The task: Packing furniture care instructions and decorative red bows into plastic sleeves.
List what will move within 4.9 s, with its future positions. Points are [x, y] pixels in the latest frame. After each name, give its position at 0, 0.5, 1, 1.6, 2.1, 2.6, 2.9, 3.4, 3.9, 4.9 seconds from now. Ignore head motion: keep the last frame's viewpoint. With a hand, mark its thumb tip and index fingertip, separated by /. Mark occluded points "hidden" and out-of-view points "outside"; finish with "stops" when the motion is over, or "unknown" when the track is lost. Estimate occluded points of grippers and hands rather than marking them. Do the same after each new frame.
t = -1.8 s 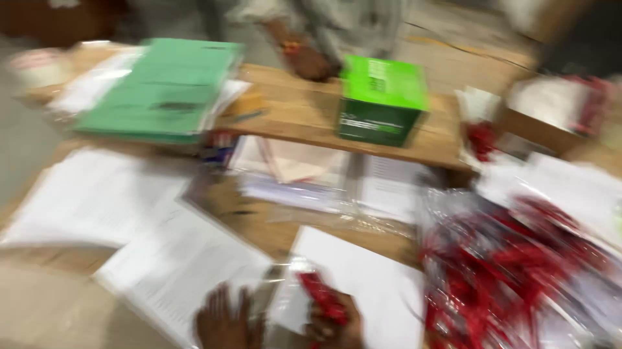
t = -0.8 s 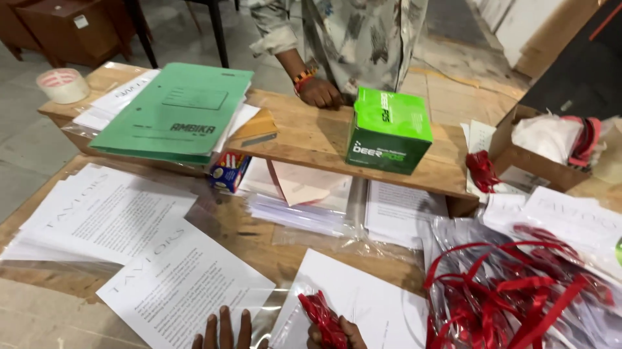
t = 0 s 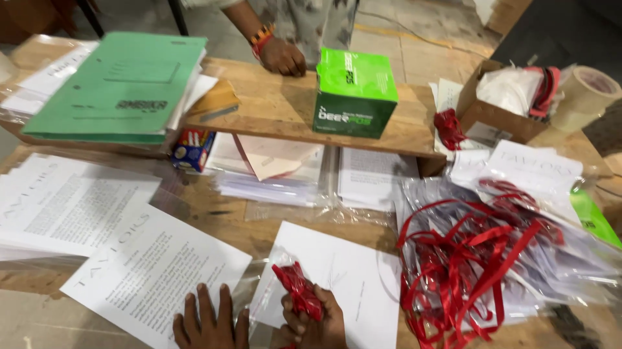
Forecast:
clear plastic sleeve with Taylor's care sheet: [160, 279] [160, 279] [168, 271] [167, 271] [174, 276] [171, 275] [166, 283] [181, 276] [175, 277] [178, 282]
red bow packet with ribbon tail: [298, 289] [310, 291] [270, 328] [257, 275] [216, 324] [193, 317] [177, 325] [183, 320] stops
thin red-printed adhesive backing strip: [269, 297] [269, 297] [269, 297] [269, 297] [269, 297] [269, 297] [269, 297] [269, 297] [269, 297] [262, 318]
left hand: [246, 309]/[225, 286] [227, 331]/[203, 310] [207, 317]/[203, 315] [199, 316]/[199, 313] [188, 319]/[187, 307] [207, 327]/[206, 301] [218, 346]/[207, 312] outside outside outside
right hand: [319, 286]/[292, 282] [330, 285]/[299, 293] [282, 309]/[265, 325] [271, 257]/[261, 283] [233, 329]/[227, 310] [220, 325]/[213, 323] outside outside outside outside

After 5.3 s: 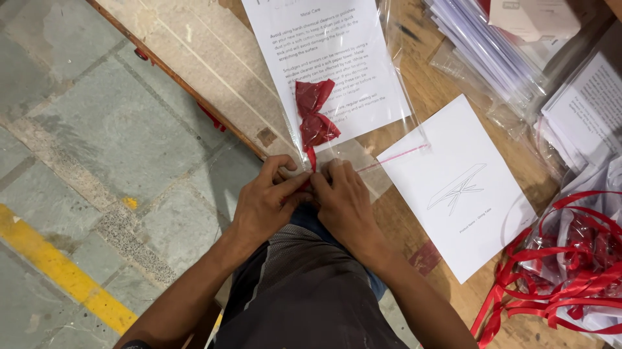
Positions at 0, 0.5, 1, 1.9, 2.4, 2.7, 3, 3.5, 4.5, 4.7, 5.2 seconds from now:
clear plastic sleeve with Taylor's care sheet: [330, 66] [325, 64] [322, 59] [319, 73] [327, 72] [329, 71] [325, 69] [331, 70] [339, 69] [344, 68] [338, 74]
red bow packet with ribbon tail: [315, 114] [311, 114] [309, 111] [309, 119] [314, 122] [314, 122] [310, 123] [304, 119] [305, 116] [309, 117] [304, 121]
left hand: [305, 197]/[309, 174] [307, 198]/[307, 176] [309, 199]/[313, 164] [294, 184]/[308, 172] [296, 175]/[311, 164] [299, 176]/[305, 166] [296, 178]/[299, 169] [290, 176]/[288, 166] [291, 147]/[286, 139] [289, 145]/[286, 140] [281, 141]/[277, 140]
right hand: [309, 194]/[314, 180] [432, 163]/[431, 159] outside [423, 114]/[430, 95] [427, 121]/[418, 113] [429, 120]/[420, 114] [435, 125]/[419, 118] [419, 161]/[404, 139] [411, 154]/[412, 137] [412, 144]/[412, 139] [409, 142]/[408, 148]

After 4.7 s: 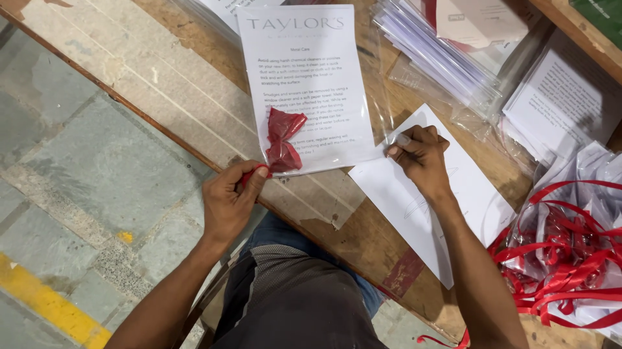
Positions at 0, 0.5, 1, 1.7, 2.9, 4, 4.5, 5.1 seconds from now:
clear plastic sleeve with Taylor's care sheet: [311, 91] [307, 97] [308, 96] [308, 96] [306, 98] [308, 93] [311, 99] [298, 93]
left hand: [266, 170]/[263, 165] [258, 167]/[255, 166] [262, 166]/[258, 163] [259, 165]/[257, 162] [261, 170]/[252, 175] [325, 198]/[320, 149] [322, 199]/[322, 153] [304, 190]/[306, 153]
right hand: [387, 153]/[387, 149] [384, 153]/[384, 158] [390, 156]/[393, 152] [390, 164]/[389, 163] [382, 163]/[400, 170] [342, 168]/[357, 138] [336, 174]/[347, 145] [301, 185]/[309, 153]

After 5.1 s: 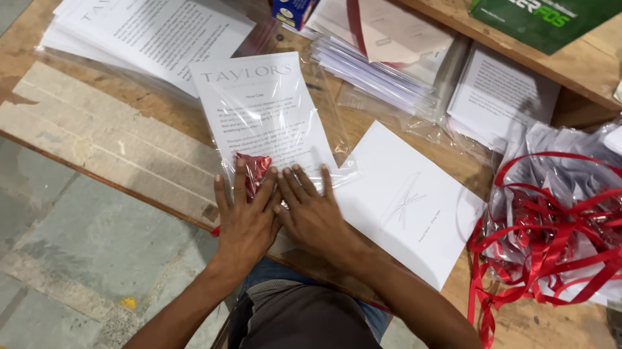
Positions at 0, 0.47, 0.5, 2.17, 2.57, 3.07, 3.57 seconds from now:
clear plastic sleeve with Taylor's care sheet: [265, 126] [287, 129] [289, 129] outside outside outside outside
red bow packet with ribbon tail: [253, 174] [265, 173] [267, 173] outside outside outside outside
left hand: [286, 215]/[281, 180] [276, 212]/[253, 170] [275, 212]/[251, 170] outside outside outside outside
right hand: [283, 210]/[286, 178] [349, 179]/[364, 150] [350, 177]/[366, 150] outside outside outside outside

